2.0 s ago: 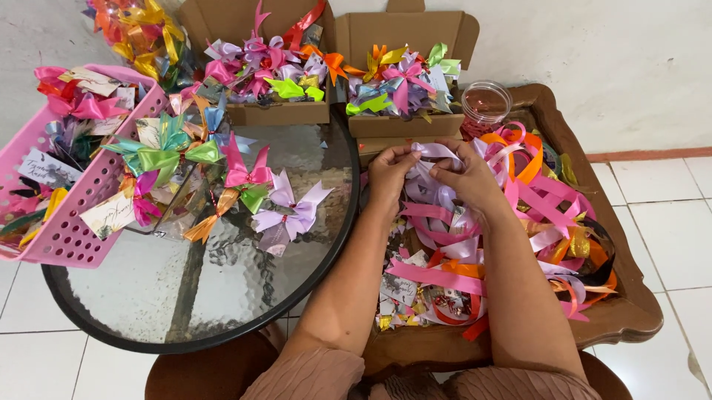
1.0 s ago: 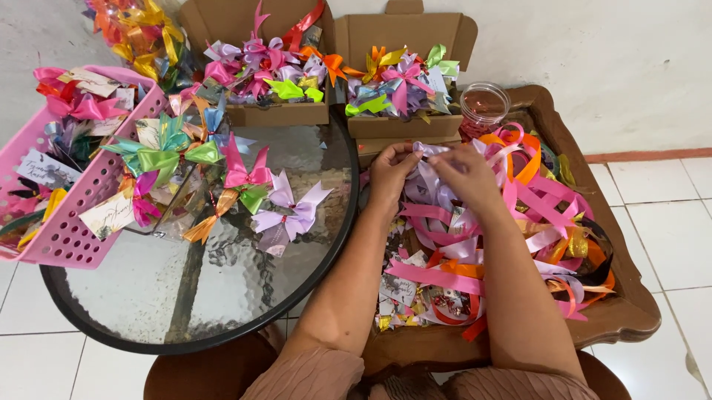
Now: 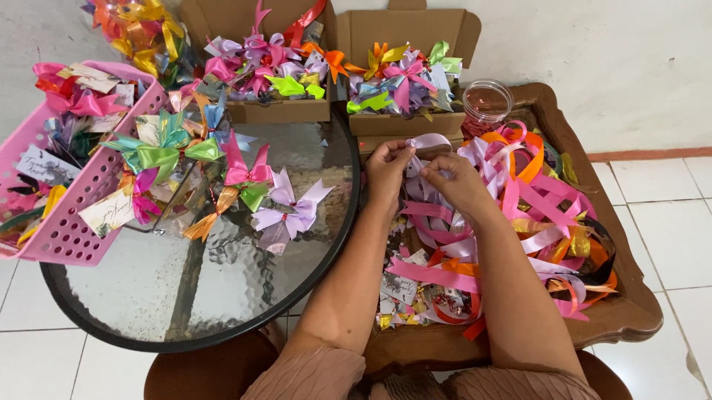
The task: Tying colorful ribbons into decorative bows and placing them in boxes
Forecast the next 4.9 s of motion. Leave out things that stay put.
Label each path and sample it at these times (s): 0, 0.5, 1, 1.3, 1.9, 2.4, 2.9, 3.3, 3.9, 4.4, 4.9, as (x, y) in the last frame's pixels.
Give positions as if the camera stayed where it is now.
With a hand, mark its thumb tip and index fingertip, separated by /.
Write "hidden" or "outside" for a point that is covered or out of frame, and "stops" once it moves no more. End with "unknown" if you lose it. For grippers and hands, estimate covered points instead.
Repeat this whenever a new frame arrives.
lavender satin ribbon bow: (421, 149) (443, 158) (442, 159) (468, 140) (317, 194) (317, 194) (320, 184) (423, 142) (442, 151) (438, 159) (438, 164)
left hand: (416, 148)/(410, 142) (432, 157)/(427, 147) (435, 155)/(429, 150) (401, 140)/(408, 144) (403, 142)/(409, 149) (402, 141)/(410, 145) (404, 141)/(410, 145) (351, 142)/(406, 131) (433, 155)/(426, 139) (436, 164)/(431, 144) (432, 160)/(430, 154)
right hand: (423, 173)/(424, 177) (466, 137)/(471, 127) (428, 165)/(432, 148) (463, 144)/(473, 130) (408, 166)/(405, 149) (396, 177)/(394, 163) (360, 228)/(348, 202) (461, 141)/(446, 144) (472, 138)/(459, 141) (440, 157)/(436, 138) (433, 166)/(429, 151)

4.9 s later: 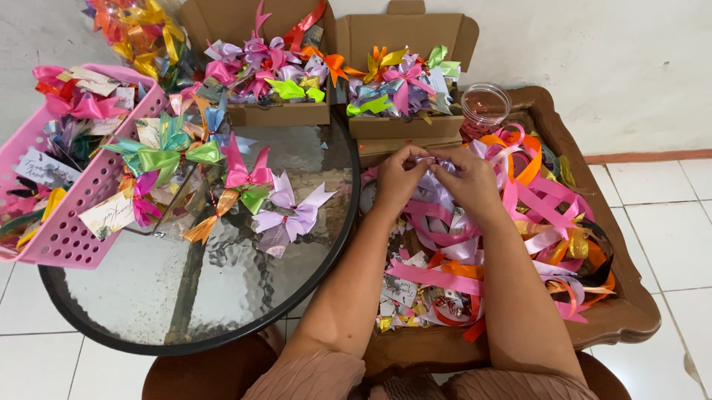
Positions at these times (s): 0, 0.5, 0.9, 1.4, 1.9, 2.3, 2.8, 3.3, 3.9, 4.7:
lavender satin ribbon bow: (436, 167) (434, 167) (437, 160) (433, 148) (437, 154) (435, 162) (449, 151) (429, 163) (443, 151) (439, 148)
left hand: (431, 164)/(429, 157) (426, 161)/(427, 158) (419, 157)/(419, 155) (400, 145)/(401, 142) (420, 153)/(419, 148) (430, 157)/(431, 153) (430, 156)/(430, 159) (411, 147)/(411, 150) (434, 155)/(430, 150) (435, 154)/(430, 150)
right hand: (431, 169)/(428, 154) (442, 168)/(440, 160) (455, 159)/(454, 150) (476, 162)/(471, 152) (462, 159)/(456, 148) (439, 158)/(446, 155) (459, 155)/(460, 141) (445, 177)/(441, 162) (451, 164)/(454, 161) (440, 157)/(448, 156)

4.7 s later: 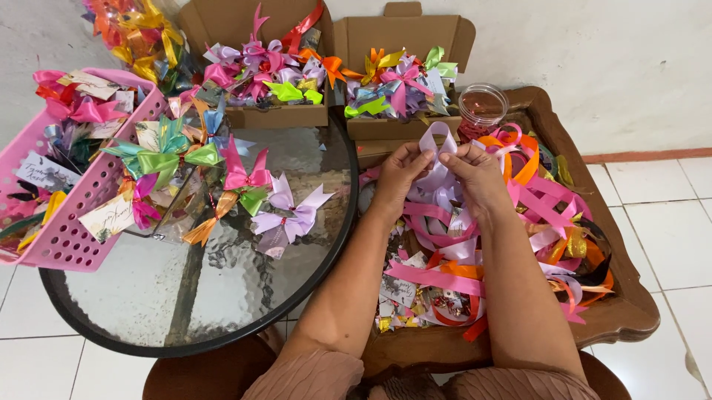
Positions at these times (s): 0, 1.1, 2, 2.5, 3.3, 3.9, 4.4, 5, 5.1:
lavender satin ribbon bow: (437, 148) (428, 148) (430, 152) (432, 155) (428, 153) (430, 155) (432, 154) (452, 168) (453, 171)
left hand: (433, 153)/(429, 150) (439, 157)/(433, 151) (439, 158)/(432, 160) (440, 160)/(431, 164) (438, 160)/(430, 164) (444, 164)/(434, 169) (443, 165)/(435, 167) (449, 189)/(443, 187) (449, 191)/(443, 188)
right hand: (438, 157)/(446, 155) (442, 155)/(443, 161) (435, 162)/(438, 151) (439, 163)/(440, 157) (439, 163)/(440, 164) (438, 167)/(442, 162) (441, 168)/(445, 163) (467, 138)/(453, 152) (469, 141)/(454, 151)

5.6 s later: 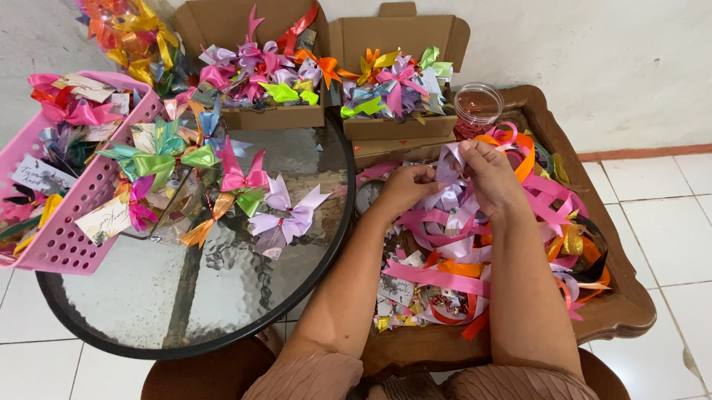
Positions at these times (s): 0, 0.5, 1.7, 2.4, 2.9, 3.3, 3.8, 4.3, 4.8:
lavender satin ribbon bow: (448, 169) (443, 167) (434, 173) (414, 151) (413, 151) (416, 154) (438, 172) stops
left hand: (443, 189)/(440, 184) (439, 181)/(433, 178) (437, 181)/(436, 168) (415, 151)/(409, 144) (413, 149)/(408, 143) (417, 151)/(413, 147) (445, 173)/(441, 165) stops
right hand: (460, 144)/(458, 151) (446, 159)/(444, 158) (447, 179)/(442, 170) (445, 158)/(447, 147) (450, 189)/(447, 181) (446, 178)/(446, 173) (442, 169)/(443, 159) (438, 163)/(442, 160) (437, 159)/(441, 154)

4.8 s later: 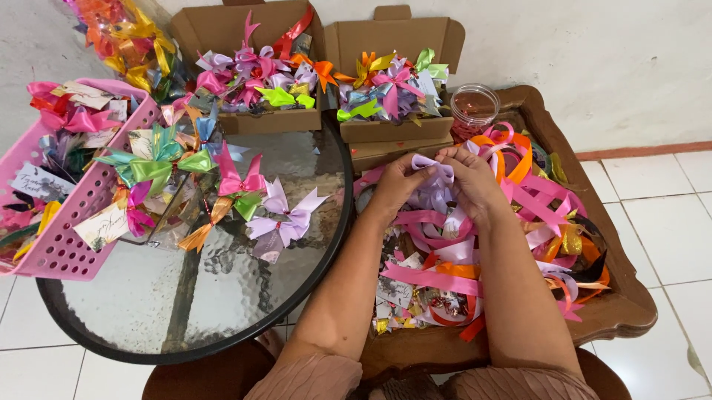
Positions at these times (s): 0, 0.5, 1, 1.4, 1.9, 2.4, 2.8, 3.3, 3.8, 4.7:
lavender satin ribbon bow: (434, 172) (435, 174) (432, 180) (432, 181) (432, 178) (432, 177) (436, 177) (433, 172) (421, 163) (421, 164)
left hand: (440, 170)/(436, 164) (434, 174)/(432, 168) (423, 177)/(429, 168) (423, 178)/(429, 171) (418, 174)/(423, 168) (423, 175)/(426, 169) (425, 175)/(428, 170) (427, 171)/(425, 164) (422, 162)/(417, 160) (424, 165)/(422, 159)
right hand: (434, 160)/(438, 156) (445, 156)/(451, 146) (436, 165)/(433, 155) (436, 167)/(433, 160) (450, 157)/(449, 153) (433, 162)/(434, 162) (439, 149)/(440, 150) (444, 145)/(445, 142) (427, 158)/(432, 146) (431, 160)/(430, 156)

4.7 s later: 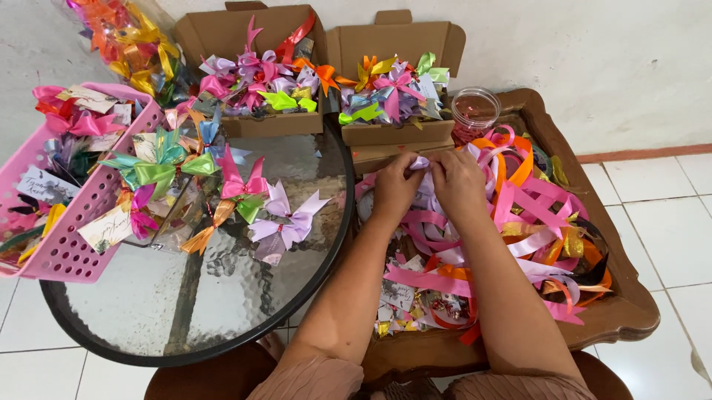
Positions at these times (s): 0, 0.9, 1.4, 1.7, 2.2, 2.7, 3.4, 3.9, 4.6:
lavender satin ribbon bow: (422, 167) (415, 165) (408, 158) stops
left hand: (425, 168)/(423, 162) (415, 165)/(412, 157) (409, 155)/(407, 150) stops
right hand: (432, 163)/(430, 159) (430, 166)/(434, 165) (407, 172)/(407, 171) (412, 168)/(414, 167) (405, 167)/(404, 170) (406, 166)/(407, 168) (407, 162)/(409, 158) (412, 164)/(413, 155) (407, 167)/(410, 162)

